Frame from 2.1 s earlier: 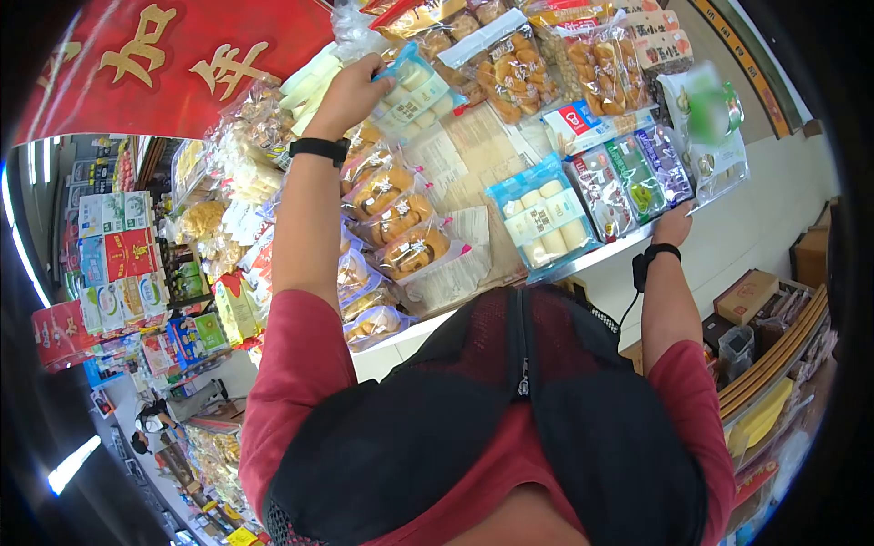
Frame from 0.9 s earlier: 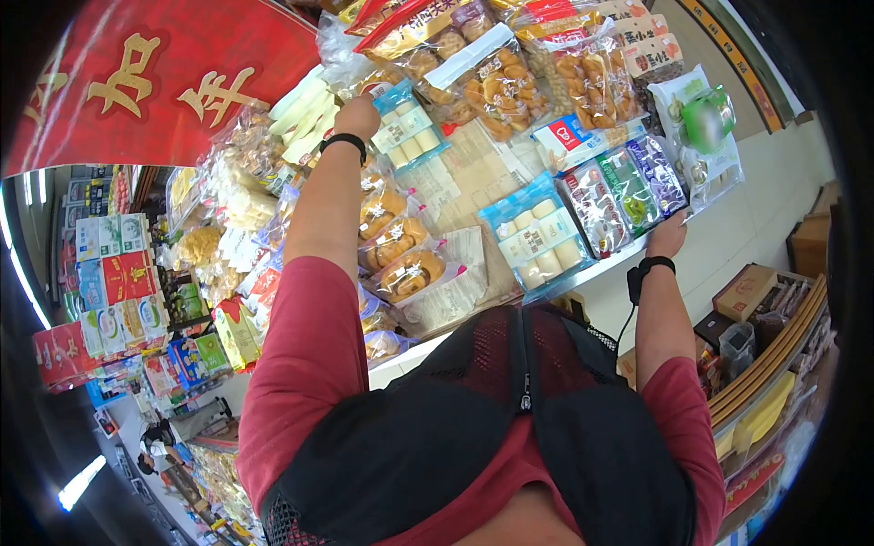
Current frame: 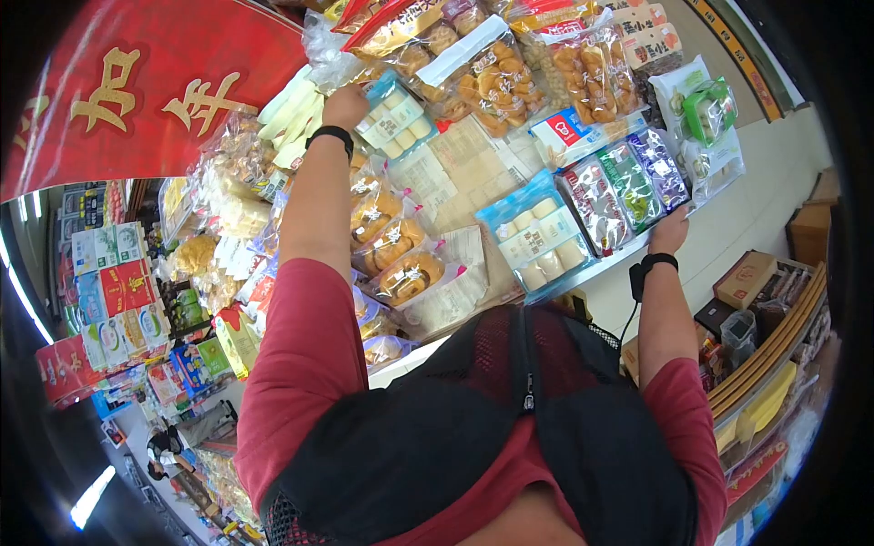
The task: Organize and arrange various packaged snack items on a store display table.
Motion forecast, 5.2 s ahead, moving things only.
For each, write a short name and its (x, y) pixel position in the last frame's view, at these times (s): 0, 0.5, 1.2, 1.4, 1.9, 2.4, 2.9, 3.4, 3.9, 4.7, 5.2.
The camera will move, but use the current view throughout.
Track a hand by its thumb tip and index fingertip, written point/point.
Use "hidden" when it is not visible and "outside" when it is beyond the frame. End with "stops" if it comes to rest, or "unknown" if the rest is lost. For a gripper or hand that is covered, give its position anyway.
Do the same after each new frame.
blue pack of white cakes: (392, 117) (384, 110) (396, 116) (364, 99) stops
blue pack of white cakes: (537, 236) (537, 236) (537, 236) (537, 236) (539, 236) (476, 171) (394, 121) (401, 128) (379, 112) stops
red pack of brown cakes: hidden hidden hidden hidden hidden (540, 234) (540, 234) (540, 234) (541, 233) (431, 155) (417, 155)
left hand: (363, 96)/(362, 94) (352, 86)/(352, 86) (378, 84)/(374, 83) (496, 163)/(487, 156) (519, 203)/(520, 203) (441, 159)/(441, 151) (375, 115)/(373, 107) (385, 110)/(377, 95) (523, 207)/(518, 197) (414, 142)/(412, 140) (395, 134)/(390, 128)

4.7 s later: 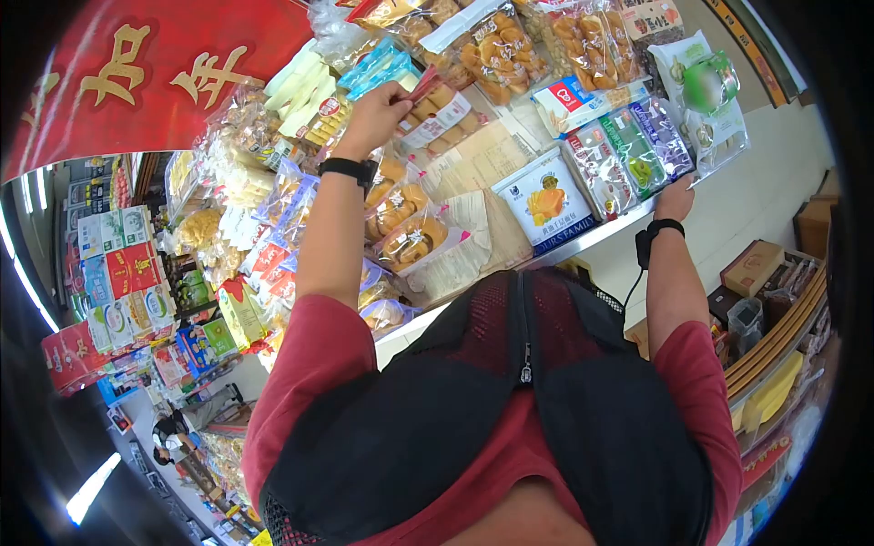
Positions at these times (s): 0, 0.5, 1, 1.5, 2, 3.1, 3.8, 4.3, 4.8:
red pack of brown cakes: (434, 119) (421, 122) (398, 98) stops
white and navy bread packet: (545, 203) (545, 203) (545, 203) (543, 203) (457, 129) (439, 139) (433, 143) stops
left hand: (416, 103)/(414, 101) (398, 99)/(393, 94) (491, 145)/(485, 127) (526, 187)/(521, 180) (433, 127)/(429, 120) (401, 112)/(398, 114) (397, 215)/(393, 208) (459, 276)/(448, 254) (457, 276)/(447, 260)

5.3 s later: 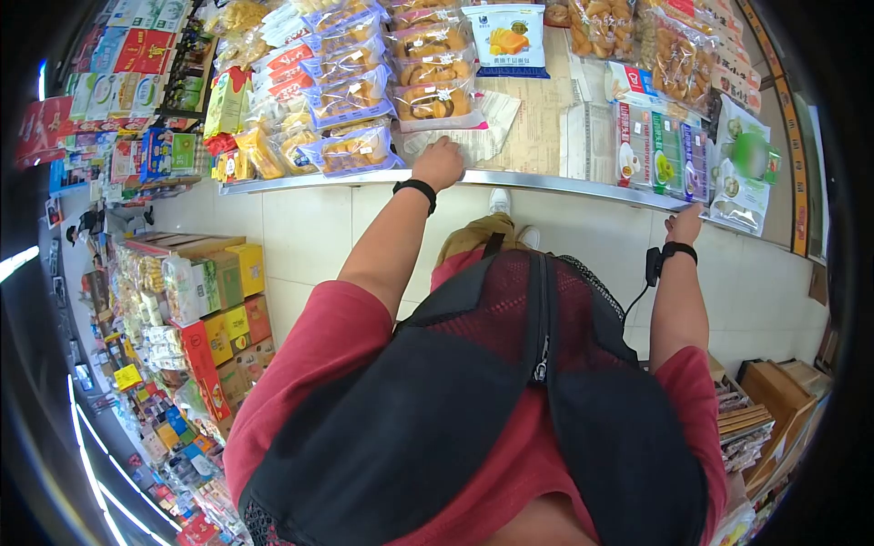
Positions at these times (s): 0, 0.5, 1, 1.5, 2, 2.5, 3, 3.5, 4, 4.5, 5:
pink-trimmed clear bread pack: (436, 105) (436, 105) (436, 105) (436, 105) (436, 105) (436, 105) (430, 102) (441, 104) (459, 117) (503, 136) (561, 132)
left hand: (457, 152)/(455, 145) (457, 144)/(453, 148) (458, 146)/(452, 153) (455, 146)/(451, 153) (455, 146)/(450, 153) (456, 147)/(451, 154) (461, 129)/(457, 120) (446, 98)/(444, 87) (465, 113)/(466, 97) (487, 143)/(492, 116) (462, 59)/(455, 50)
right hand: (699, 199)/(683, 203) (703, 199)/(691, 200) (700, 203)/(697, 208) (696, 203)/(698, 209) (702, 208)/(690, 210) (639, 238)/(635, 246) (564, 175)/(564, 190) (543, 157)/(545, 157) (521, 140)/(537, 128) (503, 146)/(530, 120) (584, 137)/(592, 128)

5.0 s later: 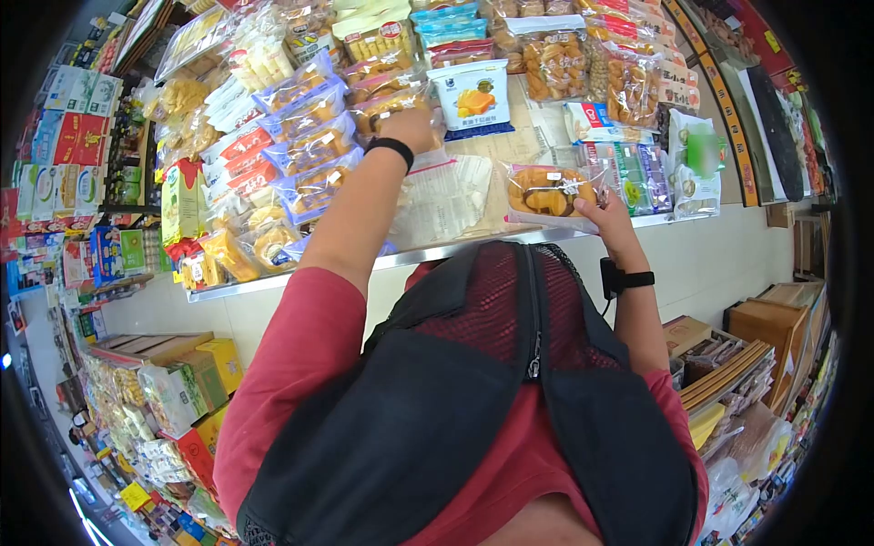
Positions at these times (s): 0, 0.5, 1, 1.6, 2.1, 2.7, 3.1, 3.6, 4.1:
pink-trimmed clear bread pack: (550, 192) (601, 174) (636, 176) (653, 198) (642, 187) (634, 185) stops
pink-trimmed clear bread pack: (411, 134) (427, 160) (493, 168) (541, 180) stops
left hand: (438, 130)/(427, 119) (437, 155)/(433, 140) (492, 146)/(491, 145) (543, 157)/(535, 154) (535, 165)/(520, 166) (530, 171)/(517, 168) (535, 172)/(514, 171) (434, 83)/(417, 72) (413, 117)/(405, 102)
right hand: (577, 197)/(578, 183) (631, 181)/(626, 169) (665, 188)/(660, 179) (678, 215)/(673, 207) (669, 203)/(664, 193) (664, 198)/(658, 187) stops

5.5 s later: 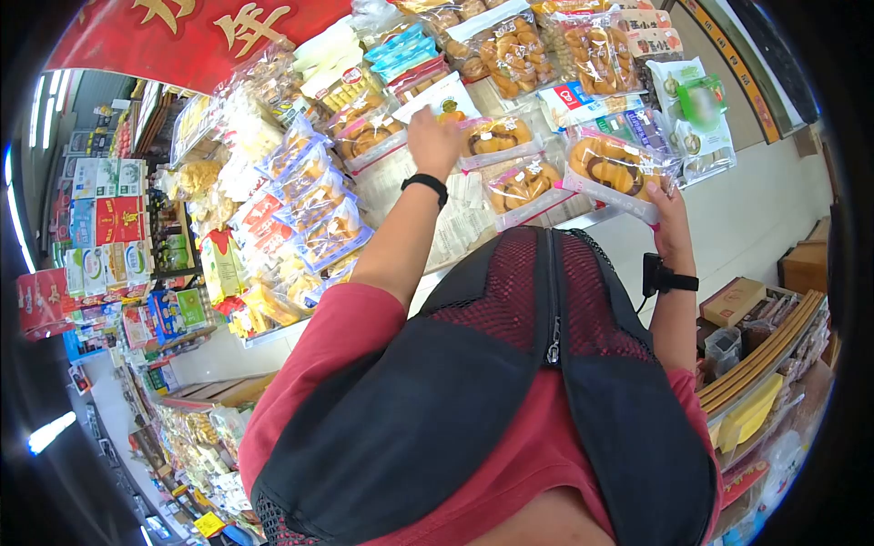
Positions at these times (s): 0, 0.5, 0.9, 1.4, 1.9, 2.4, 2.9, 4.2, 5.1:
pink-trimmed clear bread pack: (615, 169) (611, 165) (615, 171) (612, 168) (613, 169) (604, 170) (543, 188) (524, 209) (524, 209)
pink-trimmed clear bread pack: (369, 138) (369, 138) (361, 131) (353, 135) (357, 135) (331, 107) (421, 125) (465, 216) (491, 182)
left hand: (456, 120)/(435, 106) (431, 127)/(425, 125) (383, 127)/(360, 110) (388, 143)/(368, 119) (374, 133)/(358, 123) (351, 100)/(320, 99) (422, 117)/(396, 102) (483, 187)/(468, 153) (455, 180)/(446, 151)
right hand: (649, 179)/(645, 169) (642, 172)/(638, 161) (647, 179)/(644, 167) (642, 175)/(639, 165) (641, 175)/(638, 164) (634, 174)/(631, 162) (571, 179)/(570, 169) (524, 145)/(516, 144) (570, 114)/(555, 118)

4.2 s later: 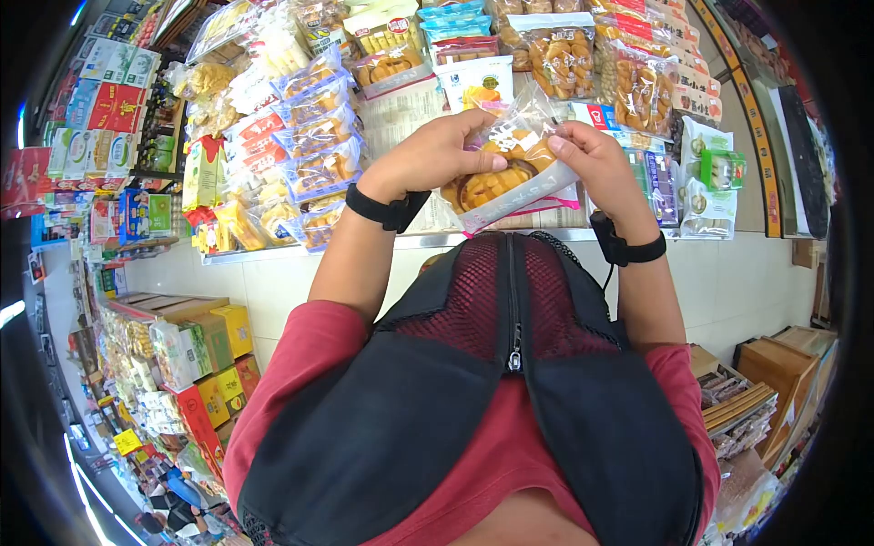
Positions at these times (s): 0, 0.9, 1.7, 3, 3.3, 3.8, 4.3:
pink-trimmed clear bread pack: (509, 167) (534, 156) (528, 133) (561, 147) (566, 153) (571, 161) (537, 161)
left hand: (503, 163)/(496, 128) (477, 148)/(475, 119) (476, 123)/(472, 100) (515, 127)/(489, 97) (511, 127)/(486, 107) (522, 134)/(492, 117) (538, 176)/(537, 121)
right hand: (554, 139)/(545, 137) (606, 129)/(590, 127) (611, 125)/(591, 117) (609, 141)/(599, 130) (611, 145)/(600, 132) (615, 150)/(602, 135) (569, 162)/(560, 139)

